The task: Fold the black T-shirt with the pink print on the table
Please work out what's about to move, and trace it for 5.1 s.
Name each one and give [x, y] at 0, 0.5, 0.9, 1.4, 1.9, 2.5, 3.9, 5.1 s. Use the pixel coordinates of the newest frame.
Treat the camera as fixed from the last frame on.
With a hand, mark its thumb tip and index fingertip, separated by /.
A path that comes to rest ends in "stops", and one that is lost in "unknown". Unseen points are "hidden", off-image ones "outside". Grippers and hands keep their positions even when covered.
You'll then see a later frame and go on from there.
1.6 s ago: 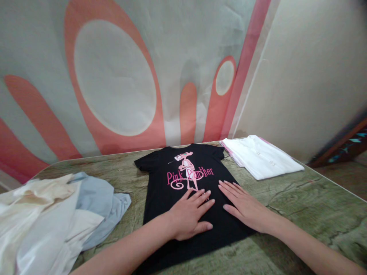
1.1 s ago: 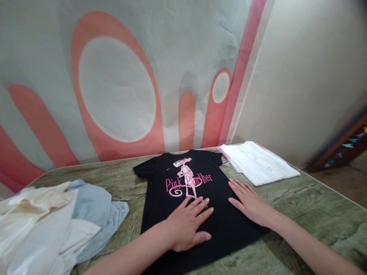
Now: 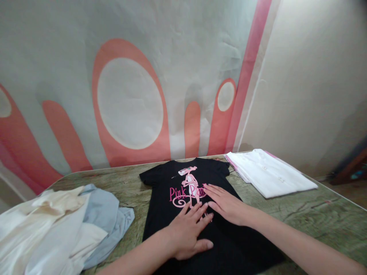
right hand: [210, 204]/[203, 190] [199, 168]/[201, 162] [196, 169]/[199, 162] [174, 185]/[175, 174] [177, 186]/[176, 175] [174, 187]/[176, 176] [167, 177]/[170, 169] [164, 239]/[163, 245]

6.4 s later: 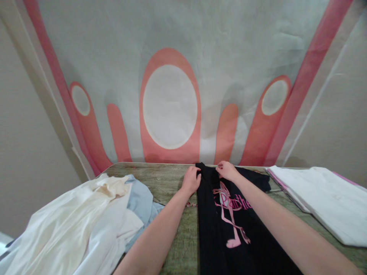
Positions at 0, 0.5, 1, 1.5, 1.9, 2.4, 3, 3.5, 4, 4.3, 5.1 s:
left hand: [199, 174]/[201, 171] [200, 175]/[200, 171] [203, 177]/[202, 170] [202, 164]/[202, 163] [204, 163]/[200, 166] [203, 164]/[199, 165] [210, 184]/[210, 176] [217, 192]/[210, 179] stops
right hand: [217, 168]/[218, 167] [214, 166]/[215, 167] [222, 170]/[222, 169] [221, 170]/[221, 164] [219, 174]/[216, 171] [221, 174]/[217, 170] [216, 177]/[214, 171] [222, 182]/[219, 178] [202, 163]/[201, 165] [198, 161]/[198, 163] [199, 163]/[199, 162]

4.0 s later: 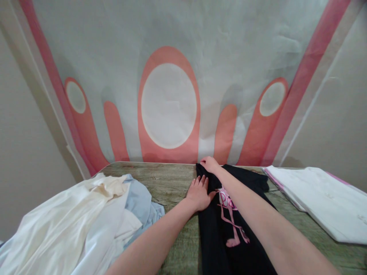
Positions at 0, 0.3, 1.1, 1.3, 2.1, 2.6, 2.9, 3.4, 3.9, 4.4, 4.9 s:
black T-shirt with pink print: [234, 214] [234, 214] [234, 215] [235, 214] [234, 214] [234, 215] [234, 215] [234, 214] [234, 214] [234, 214] [229, 208]
left hand: [216, 191]/[208, 179] [216, 191]/[208, 179] [216, 191]/[207, 178] [216, 192]/[208, 179] [216, 192]/[210, 179] [217, 193]/[215, 182] [220, 198]/[217, 183] [220, 199]/[217, 184] [220, 199]/[217, 183] [221, 200]/[217, 183] [213, 192]/[211, 178]
right hand: [201, 163]/[200, 165] [197, 161]/[197, 163] [198, 163]/[198, 162] [211, 164]/[213, 166] [225, 169]/[224, 168] [222, 186]/[221, 186] [225, 191]/[224, 193] [225, 171]/[227, 174] [224, 172]/[224, 170] [223, 195]/[221, 182] [219, 185]/[218, 178]

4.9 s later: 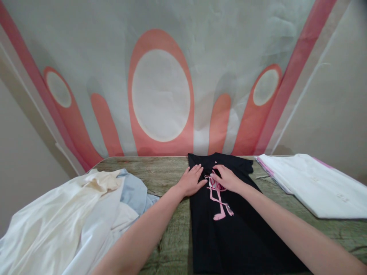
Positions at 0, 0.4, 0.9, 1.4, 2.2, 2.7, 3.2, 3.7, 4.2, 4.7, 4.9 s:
left hand: [206, 181]/[204, 169] [206, 183]/[206, 174] [207, 183]/[207, 174] [203, 182]/[202, 176] [200, 196]/[200, 182] [202, 202]/[203, 187] [202, 201]/[203, 187] [203, 211]/[204, 194] [204, 196]/[205, 184] [203, 213]/[205, 196] [203, 214]/[205, 197]
right hand: [212, 174]/[212, 168] [213, 174]/[211, 174] [215, 174]/[214, 176] [217, 198]/[216, 201] [210, 200]/[213, 204] [207, 211]/[213, 216] [211, 213]/[210, 207] [213, 228]/[210, 216] [215, 213]/[213, 209] [217, 228]/[212, 225] [218, 227]/[212, 225]

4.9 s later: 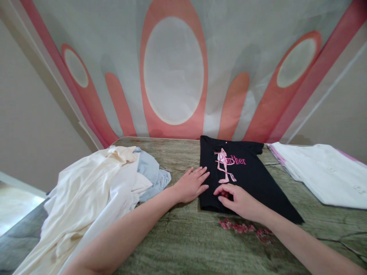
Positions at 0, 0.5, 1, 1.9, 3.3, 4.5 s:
black T-shirt with pink print: [232, 171] [232, 172] [232, 171] [232, 171] [232, 171] [234, 180]
left hand: [208, 188]/[211, 175] [204, 215]/[211, 194] [205, 205]/[206, 199] [204, 213]/[202, 209] [215, 204]/[218, 184] [226, 234]/[223, 207]
right hand: [220, 199]/[215, 197] [218, 201]/[214, 196] [219, 202]/[214, 200] [221, 203]/[216, 199] [211, 170]/[210, 161] [211, 180]/[211, 167]

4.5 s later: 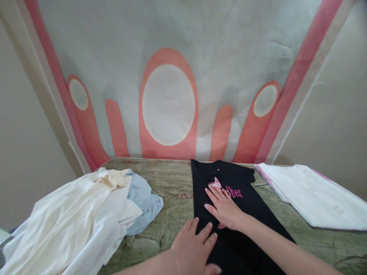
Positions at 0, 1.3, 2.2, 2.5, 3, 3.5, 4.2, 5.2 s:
left hand: [224, 272]/[219, 237] [202, 170]/[199, 162] [206, 177]/[204, 169] [207, 172]/[204, 166] [199, 169]/[200, 165] [203, 171]/[200, 164] [204, 171]/[199, 164] [196, 164]/[197, 163]
right hand: [206, 205]/[205, 190] [196, 209]/[198, 192] [196, 210]/[198, 192] [196, 211]/[198, 193] [222, 169]/[219, 167] [222, 170]/[218, 166] [222, 167]/[219, 166] [203, 164]/[201, 165]

